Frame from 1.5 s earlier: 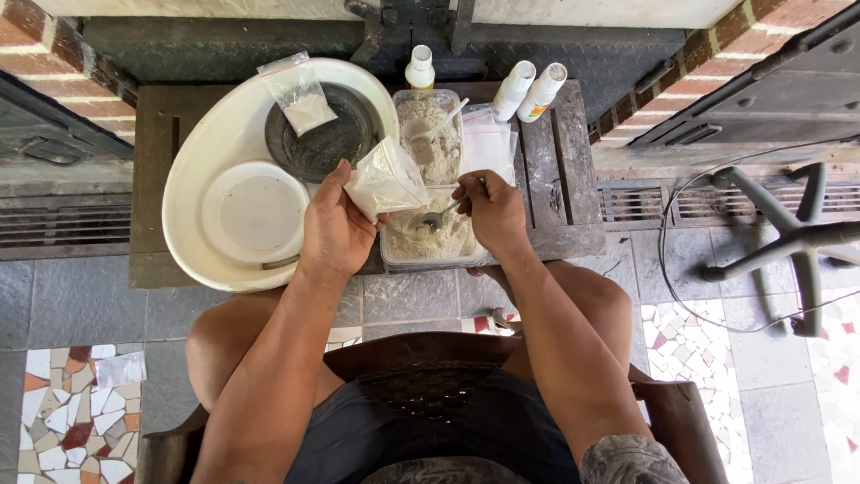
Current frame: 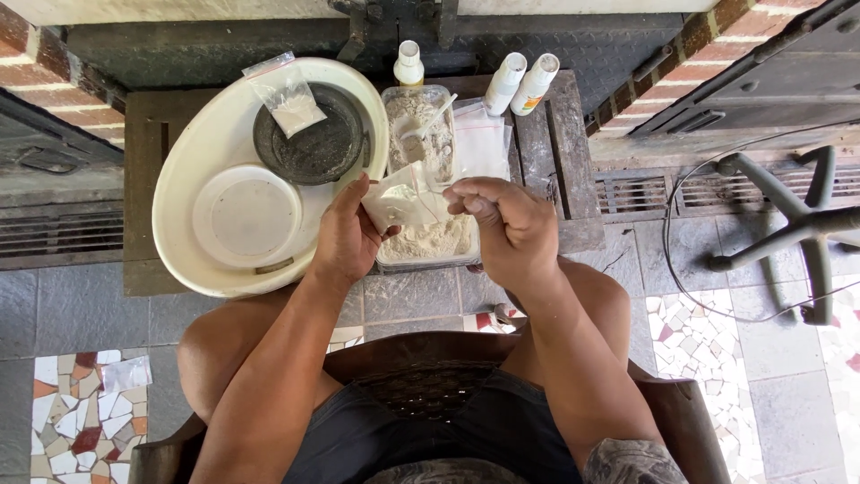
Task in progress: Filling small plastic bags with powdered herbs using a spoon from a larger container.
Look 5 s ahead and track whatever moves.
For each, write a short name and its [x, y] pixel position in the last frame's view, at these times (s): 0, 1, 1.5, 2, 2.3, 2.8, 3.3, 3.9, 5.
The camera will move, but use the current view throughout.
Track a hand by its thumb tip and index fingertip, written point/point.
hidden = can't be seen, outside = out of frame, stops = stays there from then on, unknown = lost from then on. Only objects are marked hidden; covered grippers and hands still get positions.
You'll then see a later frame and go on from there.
small clear zip bag of powder: [403, 199] [378, 185] [380, 188] [382, 188] [388, 191] [406, 203] [411, 205] [368, 179] [376, 183]
metal spoon: [441, 199] [452, 206] [477, 195] [478, 201] [498, 189] [510, 170] [462, 185] [495, 168] [445, 205]
left hand: [362, 174]/[376, 187] [333, 175]/[354, 184] [337, 176]/[356, 185] [337, 174]/[359, 184] [346, 171]/[365, 182] [364, 178]/[380, 191] [369, 179]/[383, 193] [321, 163]/[346, 175] [327, 162]/[348, 179]
right hand: [464, 193]/[454, 189] [474, 179]/[463, 181] [493, 169]/[481, 174] [499, 170]/[486, 176] [536, 153]/[518, 154] [575, 143]/[556, 136] [500, 169]/[482, 168] [568, 150]/[545, 141] [472, 180]/[460, 182]

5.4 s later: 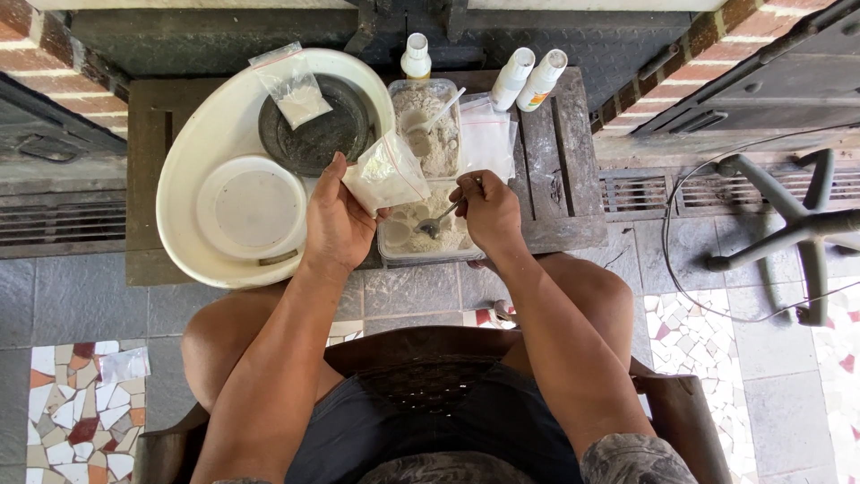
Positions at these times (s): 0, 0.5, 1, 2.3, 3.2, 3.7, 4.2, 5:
small clear zip bag of powder: [384, 175] [389, 179] [405, 194] [378, 171] [410, 185] [431, 171] stops
metal spoon: [449, 210] [484, 184] [512, 164] [516, 157] hidden hidden hidden hidden
left hand: [337, 154]/[359, 169] [342, 155]/[368, 167] [363, 166]/[382, 182] [326, 155]/[357, 170] [362, 167]/[384, 182] [367, 170]/[389, 185] [377, 176]/[397, 194] [394, 184]/[403, 183]
right hand: [470, 182]/[458, 185] [530, 151]/[511, 151] [577, 139]/[559, 135] [581, 149]/[564, 136] [429, 200]/[442, 180] [448, 172]/[456, 178] [449, 171]/[452, 180] [470, 170]/[472, 179]

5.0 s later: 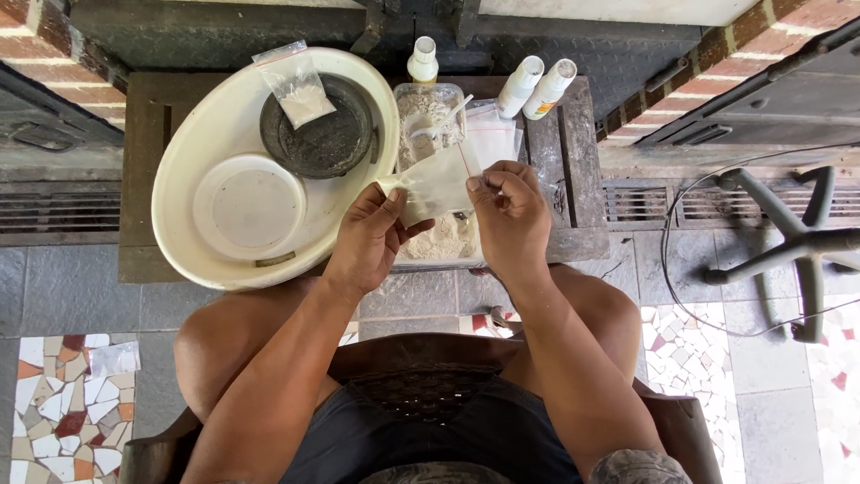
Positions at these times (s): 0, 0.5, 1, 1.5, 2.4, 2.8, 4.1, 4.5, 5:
small clear zip bag of powder: [434, 184] [417, 198] [403, 204] [410, 216] [405, 224] [401, 220] [380, 204] stops
metal spoon: hidden hidden [499, 191] [499, 191] [499, 191] [499, 191] [449, 190] [432, 214] [459, 196]
left hand: [397, 192]/[405, 191] [375, 189]/[386, 187] [359, 192]/[372, 192] [363, 197]/[377, 199] [356, 191]/[373, 204] [345, 186]/[360, 201] [308, 174]/[344, 185] stops
right hand: [475, 182]/[477, 190] [451, 193]/[455, 198] [441, 206]/[441, 194] [423, 230]/[424, 221] [430, 253]/[418, 231] [500, 173]/[488, 165] [466, 178]/[461, 173] [444, 193]/[440, 187] [473, 179]/[466, 172]

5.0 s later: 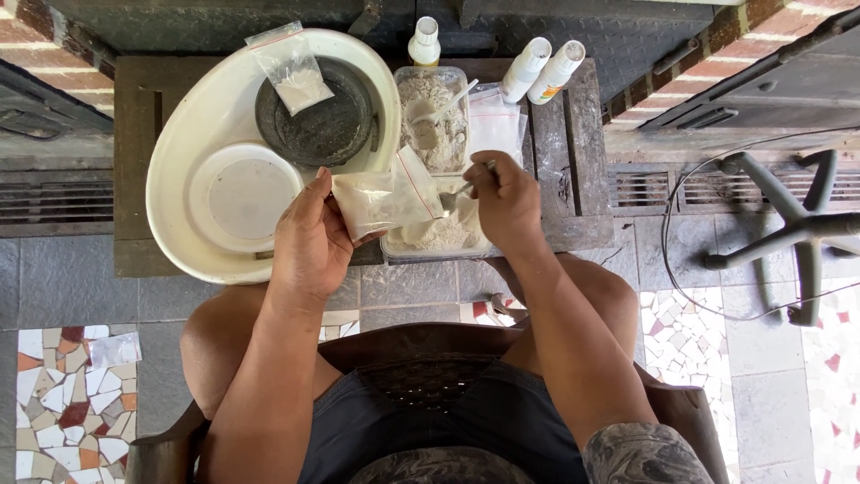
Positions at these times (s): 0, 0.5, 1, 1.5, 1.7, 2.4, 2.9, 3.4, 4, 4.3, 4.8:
small clear zip bag of powder: [386, 196] [385, 197] [388, 198] [387, 199] [387, 198] [389, 200] [397, 196] [405, 206] [407, 207] [418, 206] [429, 192]
metal spoon: [465, 187] [466, 195] [467, 205] [464, 189] [460, 190] [467, 187] [503, 172] [533, 159] [528, 162] [516, 162] [499, 166]
left hand: [314, 169]/[351, 179] [313, 166]/[350, 176] [317, 169]/[354, 179] [318, 170]/[354, 181] [315, 171]/[353, 179] [320, 171]/[355, 179] [334, 170]/[358, 178] [350, 173]/[369, 183] [353, 172]/[376, 185] [359, 177]/[387, 184] [368, 177]/[407, 179]
right hand: [478, 167]/[471, 161] [481, 169]/[472, 164] [477, 175]/[468, 172] [480, 166]/[473, 162] [478, 167]/[470, 163] [485, 165]/[476, 162] [542, 141]/[528, 135] [580, 129]/[568, 119] [565, 133]/[554, 124] [547, 139]/[538, 130] [531, 162]/[520, 156]

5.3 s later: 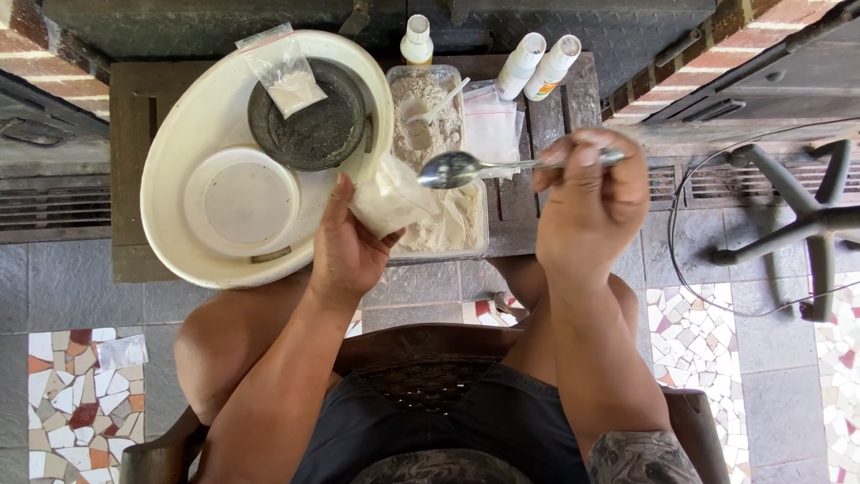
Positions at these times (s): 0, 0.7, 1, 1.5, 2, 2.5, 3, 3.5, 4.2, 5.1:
small clear zip bag of powder: [391, 198] [368, 220] [362, 226] [369, 221] [379, 206] [394, 204] [403, 201] [390, 194] stops
metal spoon: [511, 165] [448, 178] [464, 186] [456, 203] [479, 189] [517, 159] [476, 173] [532, 153] [481, 186] [484, 201]
left hand: [335, 170]/[380, 179] [324, 176]/[344, 198] [327, 178]/[359, 194] [327, 175]/[355, 193] [331, 173]/[359, 189] [342, 176]/[373, 183] [344, 175]/[378, 187] [332, 173]/[365, 175] stops
right hand: [596, 149]/[580, 136] [478, 157]/[466, 154] [492, 160]/[480, 160] [476, 173]/[464, 174] [513, 154]/[499, 153] [577, 122]/[564, 111] [514, 152]/[500, 147] [620, 129]/[605, 117] [506, 156]/[492, 157] [501, 167]/[490, 172]

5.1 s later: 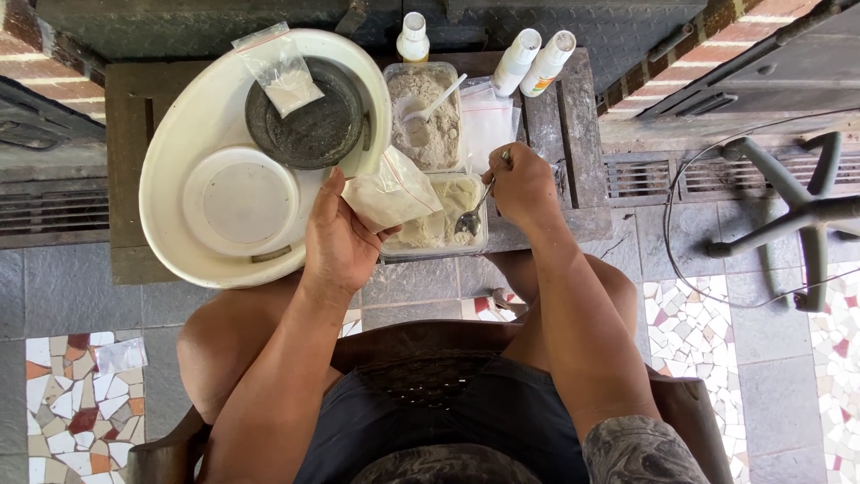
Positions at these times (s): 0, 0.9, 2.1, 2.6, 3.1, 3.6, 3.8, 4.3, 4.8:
small clear zip bag of powder: [391, 191] [415, 200] [379, 174] [362, 170] [368, 173] [371, 175] [371, 174] [372, 173] [378, 175]
metal spoon: [484, 196] [517, 150] [505, 148] [426, 183] [435, 191] [426, 210] [429, 209] [436, 209] [468, 174]
left hand: [332, 168]/[366, 167] [367, 175]/[389, 172] [316, 165]/[362, 166] [300, 157]/[352, 161] [305, 158]/[355, 165] [307, 159]/[357, 166] [307, 159]/[359, 166] [307, 157]/[359, 165] [315, 157]/[360, 163]
right hand: [500, 162]/[489, 167] [572, 105]/[560, 98] [581, 127]/[569, 107] [450, 163]/[442, 161] [461, 169]/[450, 166] [446, 183]/[437, 180] [449, 182]/[438, 180] [453, 180]/[443, 178] [509, 141]/[495, 135]

